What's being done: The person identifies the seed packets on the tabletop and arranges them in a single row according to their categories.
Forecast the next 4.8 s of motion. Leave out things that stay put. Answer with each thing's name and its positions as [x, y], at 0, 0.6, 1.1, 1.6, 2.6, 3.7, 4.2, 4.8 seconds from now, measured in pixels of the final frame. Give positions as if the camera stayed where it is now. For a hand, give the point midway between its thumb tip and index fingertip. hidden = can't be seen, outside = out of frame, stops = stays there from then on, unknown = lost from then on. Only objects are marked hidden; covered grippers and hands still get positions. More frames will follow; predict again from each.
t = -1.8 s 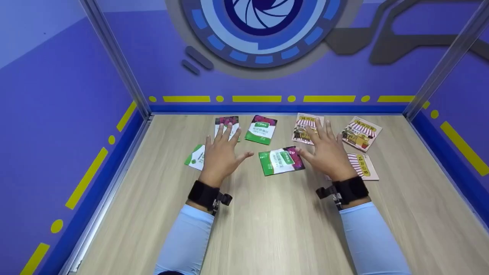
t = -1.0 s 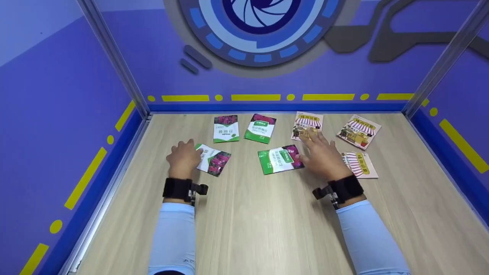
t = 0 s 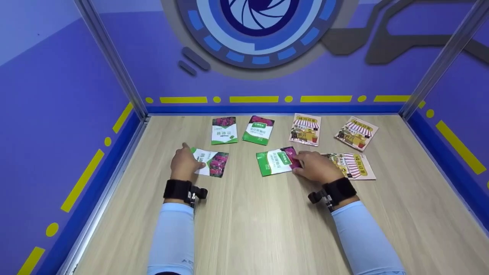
white and green seed packet with pink flowers: [207, 162] [218, 149] [249, 134] [262, 123] [269, 128] [269, 127] [270, 127] [265, 128]
left hand: [199, 158] [206, 147] [237, 144] [254, 137] [258, 139] [258, 141] [258, 141] [252, 140]
right hand: [295, 165] [293, 158] [278, 150] [271, 141] [284, 139] stops

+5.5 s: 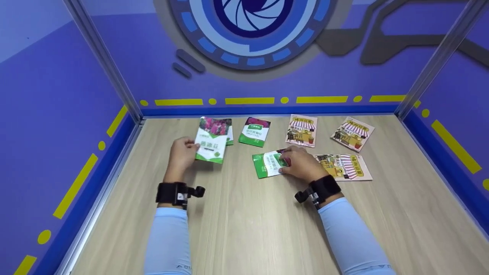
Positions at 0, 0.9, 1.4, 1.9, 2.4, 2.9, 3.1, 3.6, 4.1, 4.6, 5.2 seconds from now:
white and green seed packet with pink flowers: [212, 140] [187, 157] [179, 154] [170, 155] stops
white and green seed packet with pink flowers: [226, 132] [226, 132] [226, 132] [226, 132] [226, 132] [226, 132] [226, 132] [220, 132] [212, 147] [208, 154] [199, 157]
left hand: [200, 146] [189, 159] [188, 159] [178, 162] [176, 165] [199, 157] [220, 153] [234, 156] [225, 163] [218, 169] [207, 171]

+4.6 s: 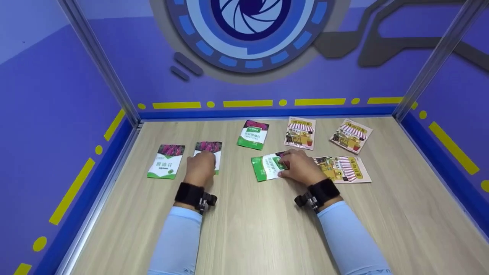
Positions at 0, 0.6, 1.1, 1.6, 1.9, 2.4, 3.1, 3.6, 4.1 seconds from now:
white and green seed packet with pink flowers: [206, 157] [197, 161] stops
left hand: [217, 172] [205, 175] [204, 175] [203, 174] [203, 175] [201, 172] [196, 175] [219, 162] [257, 153]

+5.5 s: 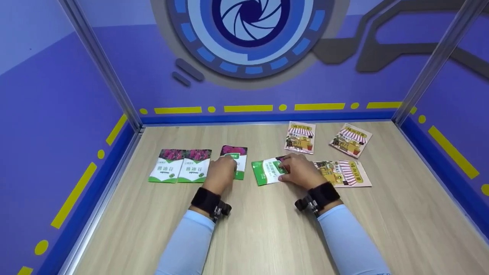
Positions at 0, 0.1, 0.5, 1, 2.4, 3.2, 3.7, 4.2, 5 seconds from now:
green and magenta seed packet: [232, 162] [232, 163] [228, 165] [225, 165] stops
green and magenta seed packet: [274, 170] [274, 170] [274, 170] [274, 170] [269, 169] [265, 168] [256, 164] [252, 164] [250, 164]
right hand: [281, 175] [281, 176] [281, 176] [281, 176] [275, 174] [272, 181] [264, 178] [260, 177] [258, 178]

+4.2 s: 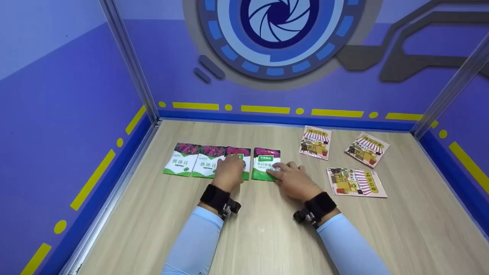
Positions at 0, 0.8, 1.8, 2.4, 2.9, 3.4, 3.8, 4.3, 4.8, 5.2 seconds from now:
pink seed packet with striped awning: [315, 143] [315, 143] [311, 145] [302, 163] [297, 164] stops
pink seed packet with striped awning: [356, 183] [356, 183] [356, 183] [356, 183] [356, 183] [356, 183] [356, 183] [356, 183] [354, 181] [339, 176]
left hand: [245, 179] [246, 178] [266, 183] stops
right hand: [273, 178] [271, 179] [307, 166] [301, 178] [294, 177] [292, 177] [293, 176] [336, 172] [339, 185] [330, 189]

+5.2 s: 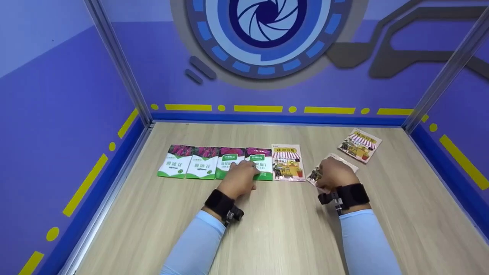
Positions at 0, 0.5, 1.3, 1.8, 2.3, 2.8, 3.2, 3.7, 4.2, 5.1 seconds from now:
pink seed packet with striped awning: [332, 173] [323, 165] [318, 163] stops
pink seed packet with striped awning: [360, 146] [360, 146] [360, 146] [360, 146] [360, 146] [360, 146] [358, 149] [354, 159] [349, 163] [348, 163]
right hand: [324, 186] [321, 178] [318, 175] [316, 176] [319, 168] [344, 156] [348, 163] [349, 172] [346, 172] [343, 174]

